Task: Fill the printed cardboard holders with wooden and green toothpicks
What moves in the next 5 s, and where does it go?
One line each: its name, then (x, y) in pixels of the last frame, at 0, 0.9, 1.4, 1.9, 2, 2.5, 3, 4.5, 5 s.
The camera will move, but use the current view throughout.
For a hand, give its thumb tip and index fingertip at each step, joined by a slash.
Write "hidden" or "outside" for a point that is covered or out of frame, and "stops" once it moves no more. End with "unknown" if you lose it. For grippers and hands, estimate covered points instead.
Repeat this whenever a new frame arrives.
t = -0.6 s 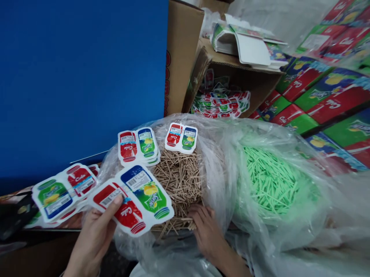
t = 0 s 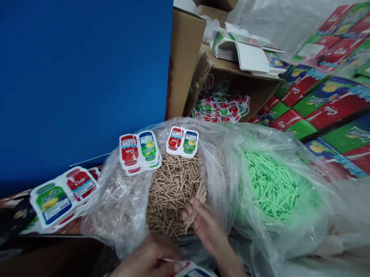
red and green printed twin holder: (188, 270) (193, 257) (169, 236) (164, 208) (166, 207) (170, 201) (170, 201) (160, 223) (174, 234)
bunch of wooden toothpicks: (195, 206) (188, 220) (200, 215) (203, 214) (203, 214) (205, 213) (204, 216) (196, 202) (198, 194)
left hand: (182, 264)/(182, 276) (170, 243)/(189, 243) (163, 230)/(167, 237) (164, 206)/(162, 212) (167, 204)/(165, 210) (170, 197)/(170, 201) (165, 193)/(169, 203) (159, 205)/(155, 213) (176, 216)/(172, 224)
right hand: (194, 203)/(189, 205) (180, 221)/(172, 210) (197, 215)/(189, 217) (200, 213)/(192, 215) (200, 213)/(193, 215) (202, 213)/(195, 214) (199, 216)/(193, 218) (194, 209)/(188, 208) (197, 189)/(188, 192)

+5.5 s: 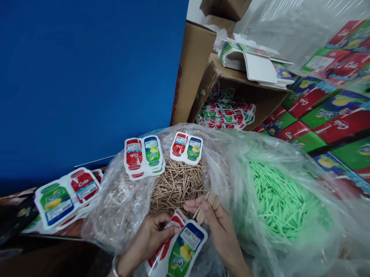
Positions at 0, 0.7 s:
bunch of wooden toothpicks: (206, 208) (190, 206)
right hand: (203, 200)/(195, 202) (182, 208)/(174, 208)

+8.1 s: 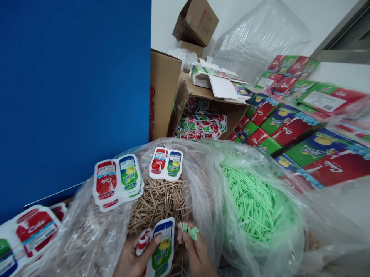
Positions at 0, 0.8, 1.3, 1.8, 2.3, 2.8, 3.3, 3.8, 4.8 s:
red and green printed twin holder: (155, 246) (165, 245) (169, 246) (175, 247) (166, 259) (162, 260) (157, 257) (132, 239) (116, 180)
bunch of green toothpicks: (188, 230) (199, 224) (192, 226) (187, 223) (189, 236) hidden hidden hidden hidden
left hand: (162, 235)/(160, 244) (166, 241)/(164, 247) (166, 245)/(166, 253) (169, 247)/(171, 255) (170, 250)/(169, 250) (166, 252)/(159, 263) (159, 255)/(157, 254) (123, 235)/(126, 227) (101, 164)/(103, 165)
right hand: (186, 233)/(178, 235) (198, 221)/(194, 216) (190, 218)/(188, 215) (182, 216)/(176, 216) (184, 241)/(174, 235) (179, 248)/(169, 237) (160, 264)/(157, 247) (137, 239)/(137, 237) unknown

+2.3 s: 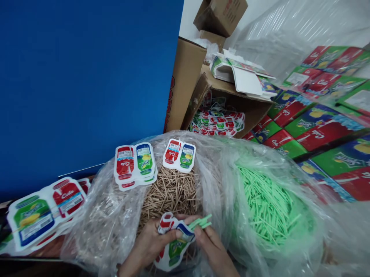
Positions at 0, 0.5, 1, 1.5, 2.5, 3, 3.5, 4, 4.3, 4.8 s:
red and green printed twin holder: (174, 241) (172, 240) (168, 237) (148, 216) (136, 164) (135, 164) (136, 160) stops
red and green printed twin holder: (179, 155) (179, 155) (179, 155) (179, 155) (179, 155) (178, 156) (179, 156) (173, 147) (189, 174) (149, 223)
left hand: (181, 233)/(178, 233) (177, 234)/(169, 242) (172, 235)/(169, 234) (141, 212)/(143, 205) (121, 147)/(123, 148) (125, 151)/(124, 139) (174, 140)/(172, 140) (175, 138)/(174, 136) (173, 177)/(174, 179) (143, 221)/(142, 226)
right hand: (196, 227)/(185, 220) (190, 232)/(181, 221) (173, 242)/(170, 228) (154, 217)/(152, 215) unknown

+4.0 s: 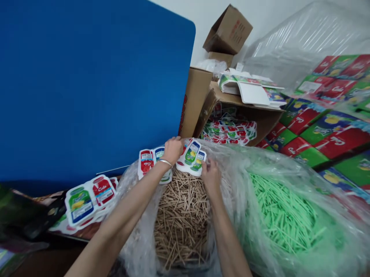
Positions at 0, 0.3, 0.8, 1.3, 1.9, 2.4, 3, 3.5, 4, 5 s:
red and green printed twin holder: (186, 152) (201, 176) (165, 217) (170, 218) (162, 218) (160, 266) (193, 276) (191, 271) (146, 213) (166, 253)
bunch of wooden toothpicks: hidden hidden hidden hidden hidden (203, 236) (198, 223) (198, 221) (203, 242) (207, 228)
left hand: (188, 144)/(187, 143) (187, 172)/(187, 175) (161, 211)/(160, 216) (167, 210)/(168, 216) (156, 208)/(158, 207) (156, 246)/(154, 257) (191, 256)/(178, 272) (192, 252)/(181, 267) (146, 204)/(144, 207) (166, 234)/(161, 249)
right hand: (203, 162)/(207, 157) (207, 180)/(208, 175) (213, 253)/(203, 253) (209, 250)/(201, 248) (203, 248)/(200, 250) (207, 228)/(199, 230) (194, 222)/(189, 221) (193, 222)/(187, 221) (213, 249)/(201, 242) (203, 223)/(199, 235)

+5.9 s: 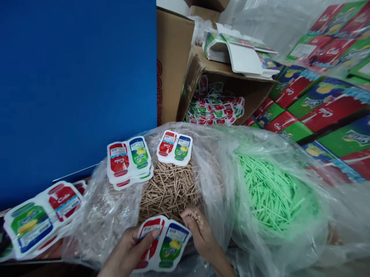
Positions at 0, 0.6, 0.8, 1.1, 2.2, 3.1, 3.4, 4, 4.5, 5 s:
red and green printed twin holder: (161, 243) (152, 226) (154, 223) (159, 225) (172, 256) (168, 258) (174, 261) (173, 242) (167, 246) (151, 227)
bunch of wooden toothpicks: (195, 218) (197, 218) (198, 218) (198, 218) (180, 210) (180, 214) (183, 219) hidden hidden hidden
left hand: (159, 230)/(155, 247) (151, 214)/(150, 222) (151, 213)/(152, 218) (155, 215)/(155, 221) (174, 234)/(174, 235) (175, 252)/(174, 251) (173, 247)/(169, 253) (165, 224)/(176, 226) (166, 231)/(176, 221) (131, 216)/(144, 206)
right hand: (187, 216)/(180, 218) (191, 217)/(183, 219) (191, 217)/(184, 221) (191, 219)/(184, 222) (176, 200)/(162, 209) (173, 213)/(163, 230) (173, 228)/(165, 236) (181, 240)/(171, 215) (172, 242)/(161, 237) (186, 245)/(177, 239)

